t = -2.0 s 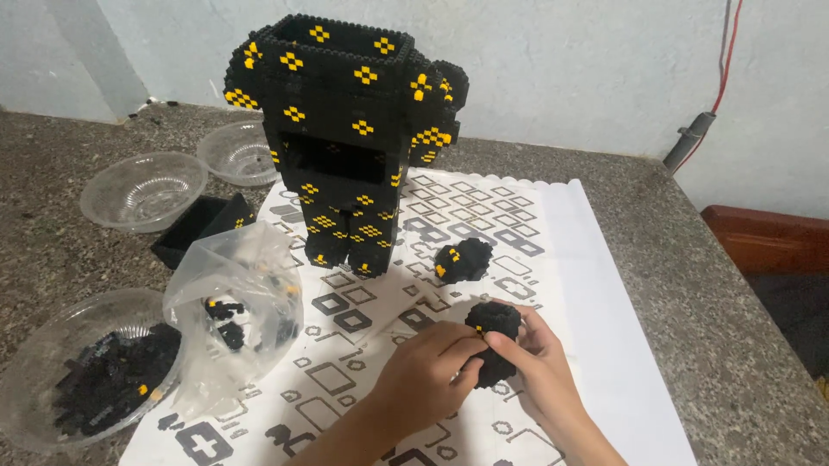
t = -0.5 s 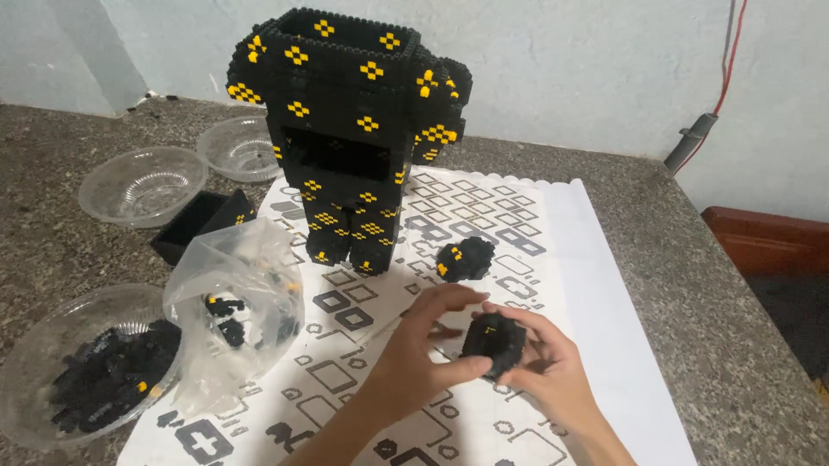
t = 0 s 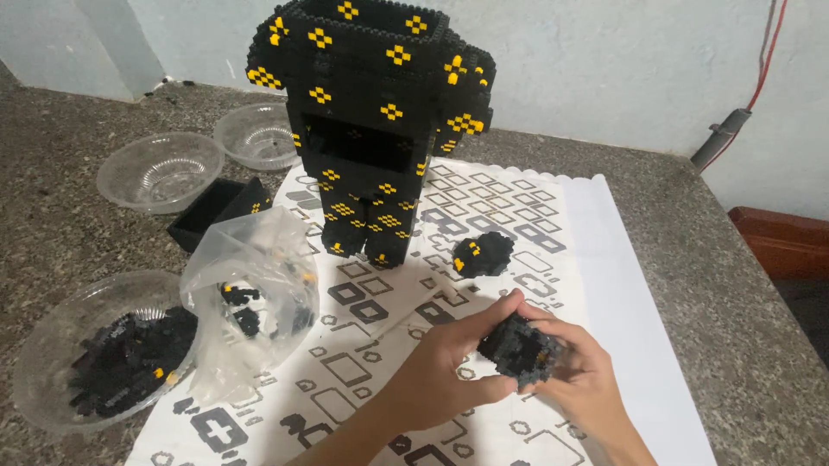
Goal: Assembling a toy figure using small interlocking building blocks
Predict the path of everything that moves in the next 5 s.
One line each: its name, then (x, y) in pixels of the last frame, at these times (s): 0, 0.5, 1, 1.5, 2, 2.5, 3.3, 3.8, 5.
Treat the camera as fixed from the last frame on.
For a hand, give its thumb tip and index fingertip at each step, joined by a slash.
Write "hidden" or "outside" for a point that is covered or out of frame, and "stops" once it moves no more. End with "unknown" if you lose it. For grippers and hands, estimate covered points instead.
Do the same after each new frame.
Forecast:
long black block arm piece with claw and yellow flowers: (521, 349) (522, 352) (518, 342) (520, 353) (535, 336) (550, 352) (547, 354) (544, 353) (561, 339)
small white plastic hammer: (431, 293) (431, 293) (431, 293) (431, 293) (437, 282) (530, 329) (510, 314) (495, 280) (537, 293)
left hand: (507, 382)/(518, 296) (503, 386)/(518, 297) (505, 370)/(514, 299) (512, 345)/(515, 321) (416, 317)/(432, 299) (500, 362)/(529, 349) (475, 352)/(508, 308) (472, 315)/(478, 329) (511, 323)/(529, 296)
right hand: (520, 386)/(533, 326) (519, 390)/(537, 328) (512, 383)/(533, 306) (537, 352)/(499, 301) (542, 328)/(518, 297) (543, 354)/(536, 308) (537, 358)/(530, 312) (533, 357)/(528, 308) (568, 339)/(543, 292)

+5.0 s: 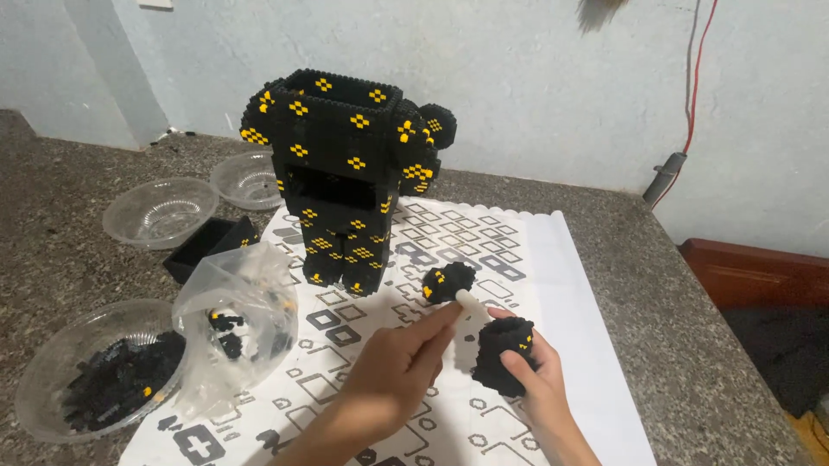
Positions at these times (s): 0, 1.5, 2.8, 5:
long black block arm piece with claw and yellow flowers: (503, 355) (449, 338) (458, 366) (447, 349)
small white plastic hammer: (465, 309) hidden (379, 327) (379, 327)
left hand: (447, 335)/(467, 315) (454, 362)/(452, 316) (440, 391)/(457, 340) (389, 286)/(401, 294)
right hand: (505, 353)/(491, 314) (484, 341)/(479, 322) (473, 365)/(457, 337) unknown

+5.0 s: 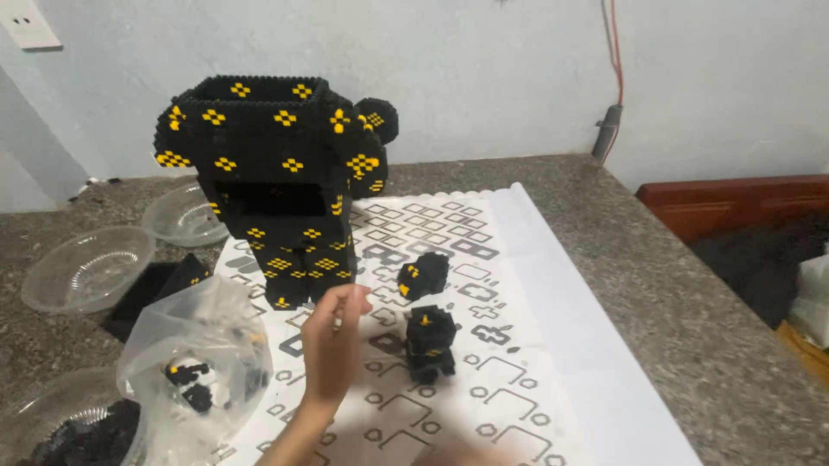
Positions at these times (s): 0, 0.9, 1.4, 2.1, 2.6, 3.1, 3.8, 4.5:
long black block arm piece with claw and yellow flowers: (430, 343) (421, 343) (421, 332) (434, 339) (451, 340) (456, 345) (453, 339) (461, 346)
left hand: (355, 291)/(370, 297) (406, 331)/(415, 308) (410, 342)/(410, 293) (426, 386)/(425, 308) (446, 378)/(443, 340) (454, 377)/(450, 345) (451, 372)/(438, 345) (451, 379)/(438, 352)

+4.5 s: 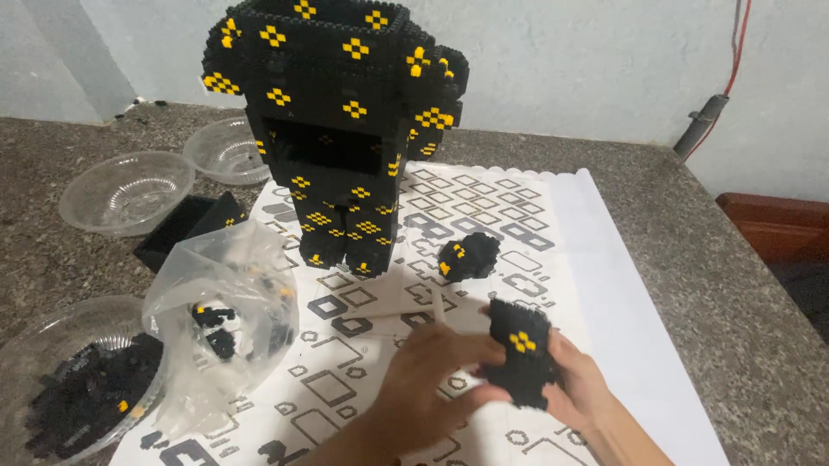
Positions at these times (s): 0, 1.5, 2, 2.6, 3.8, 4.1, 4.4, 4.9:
long black block arm piece with claw and yellow flowers: (519, 352) (502, 332) (499, 333) (486, 343) (494, 332) (494, 331) (492, 335) (494, 347)
left hand: (507, 392)/(496, 357) (484, 374)/(482, 337) (482, 379)/(480, 322) (484, 361)/(485, 321) (476, 349)/(476, 291) (476, 360)/(480, 300) (477, 364)/(483, 306) (469, 361)/(482, 335)
right hand: (552, 339)/(489, 313) (521, 326)/(521, 333) (514, 331)/(509, 322) (503, 339)/(480, 328) (513, 343)/(491, 303) (510, 360)/(498, 299) (508, 367)/(495, 302) (505, 375)/(499, 329)

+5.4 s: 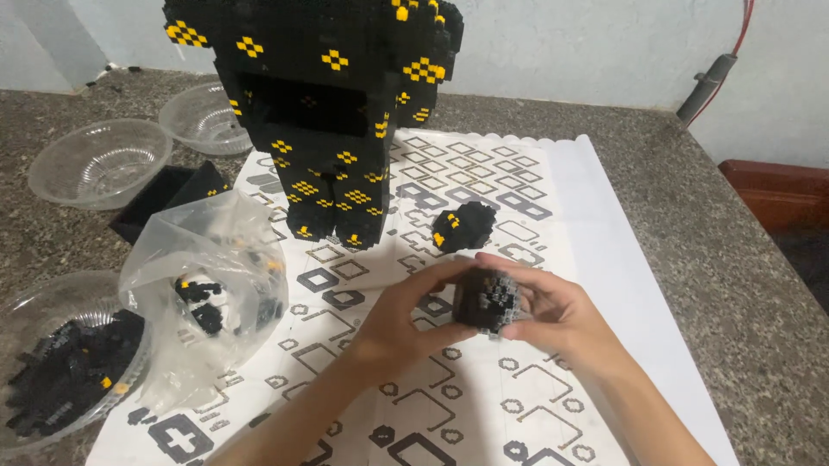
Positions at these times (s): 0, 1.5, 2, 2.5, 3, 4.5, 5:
long black block arm piece with claw and yellow flowers: (486, 300) (460, 294) (460, 293) (459, 293) (458, 292) (443, 279) (449, 271)
rounded black and yellow block piece: (462, 227) (462, 227) (462, 227) (462, 227) (462, 227) (535, 275) (555, 271)
left hand: (469, 331)/(472, 265) (469, 323)/(450, 255) (467, 324)/(448, 258) (465, 334)/(448, 268) (457, 336)/(445, 270) (457, 325)/(439, 278) (463, 308)/(443, 265)
right hand: (501, 331)/(491, 270) (503, 293)/(497, 268) (530, 260)/(524, 255) (534, 259)/(526, 256) (527, 260)/(520, 257) (557, 258)/(534, 255) (520, 271)/(550, 244)

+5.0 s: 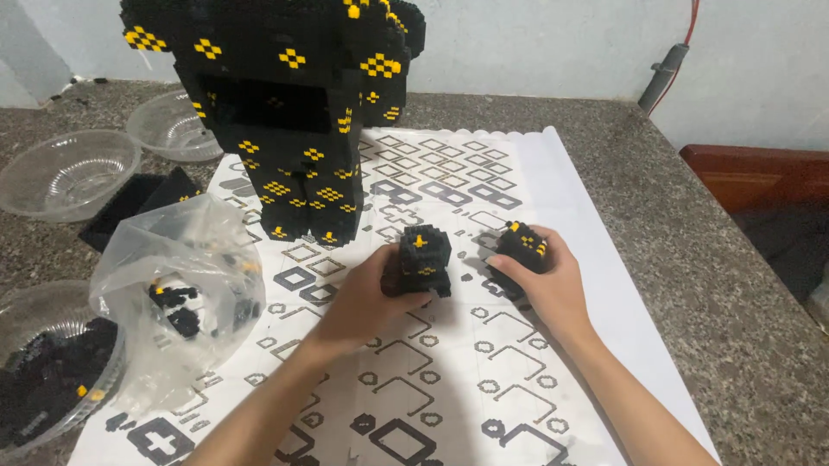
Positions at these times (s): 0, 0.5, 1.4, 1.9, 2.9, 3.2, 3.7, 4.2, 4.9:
long black block arm piece with claw and yellow flowers: (420, 261) (423, 273) (428, 283) (427, 279) (425, 265) (428, 264) (431, 271) (427, 273) (434, 262)
rounded black and yellow block piece: (521, 256) (511, 261) (500, 261) (497, 260) (490, 262) (493, 262) (500, 263) stops
left hand: (434, 296)/(414, 257) (430, 309)/(414, 259) (430, 318)/(433, 239) (434, 317)/(431, 237) (410, 295)/(429, 241) (403, 289)/(431, 243) (429, 309)/(427, 244) (403, 295)/(434, 252) (438, 305)/(424, 247)
right hand: (488, 258)/(517, 231) (479, 272)/(509, 228) (481, 282)/(498, 229) (485, 290)/(494, 233) (490, 296)/(491, 232) (494, 294)/(493, 233) (483, 296)/(495, 233) (500, 299)/(489, 243) (474, 296)/(497, 239)

